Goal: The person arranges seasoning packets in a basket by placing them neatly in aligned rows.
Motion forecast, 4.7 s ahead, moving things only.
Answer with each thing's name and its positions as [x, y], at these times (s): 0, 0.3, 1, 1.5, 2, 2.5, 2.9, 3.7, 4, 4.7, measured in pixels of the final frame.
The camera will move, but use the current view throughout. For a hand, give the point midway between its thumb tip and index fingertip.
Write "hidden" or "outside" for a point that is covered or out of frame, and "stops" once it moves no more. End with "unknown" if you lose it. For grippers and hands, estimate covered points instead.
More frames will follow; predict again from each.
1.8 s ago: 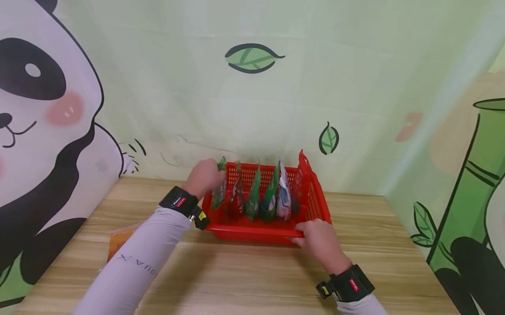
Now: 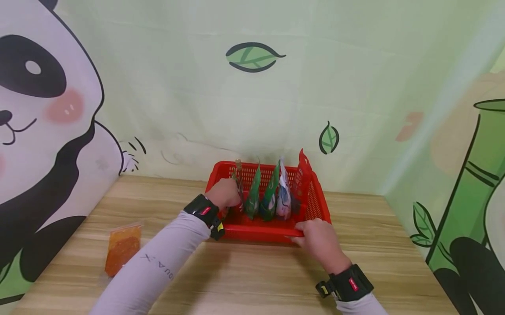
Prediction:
clear packet of orange seasoning: [123, 249] [123, 249] [123, 249] [123, 249] [123, 249] [124, 251] [125, 251] [128, 247] [137, 247] [184, 226]
left hand: [237, 201] [236, 201] [209, 189] [160, 219] [119, 256] [122, 258] [130, 256] [129, 249] [138, 246] [184, 229]

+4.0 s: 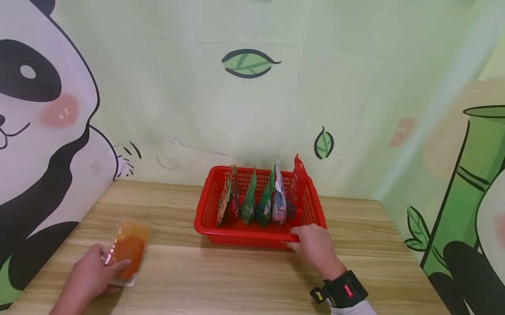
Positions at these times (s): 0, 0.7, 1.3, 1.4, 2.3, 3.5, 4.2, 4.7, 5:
clear packet of orange seasoning: [129, 253] [177, 231] [215, 208] [220, 207] [254, 215] [274, 216] [253, 214] [246, 218] [236, 217]
left hand: [131, 251] [178, 234] [216, 212] [221, 212] [251, 219] [252, 215] [263, 216] [247, 216] [237, 214]
right hand: [281, 234] [282, 234] [281, 234] [281, 233] [275, 221] [270, 213] [250, 222] [243, 233] [259, 231]

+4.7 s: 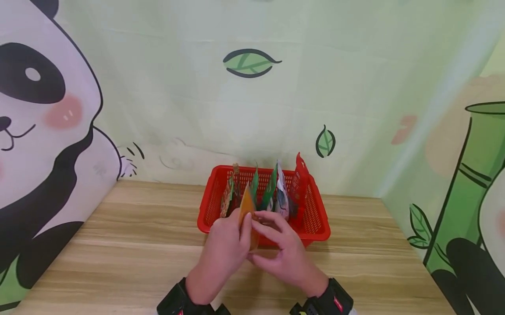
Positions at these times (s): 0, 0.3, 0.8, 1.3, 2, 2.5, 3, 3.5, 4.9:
clear packet of orange seasoning: [249, 216] [239, 214] [231, 216] [223, 214] [215, 195] [214, 194] [218, 195] [217, 199] hidden
left hand: [249, 215] [239, 213] [231, 216] [222, 212] [215, 187] [214, 182] [219, 182] [219, 188] [220, 191]
right hand: [246, 231] [261, 229] [280, 234] stops

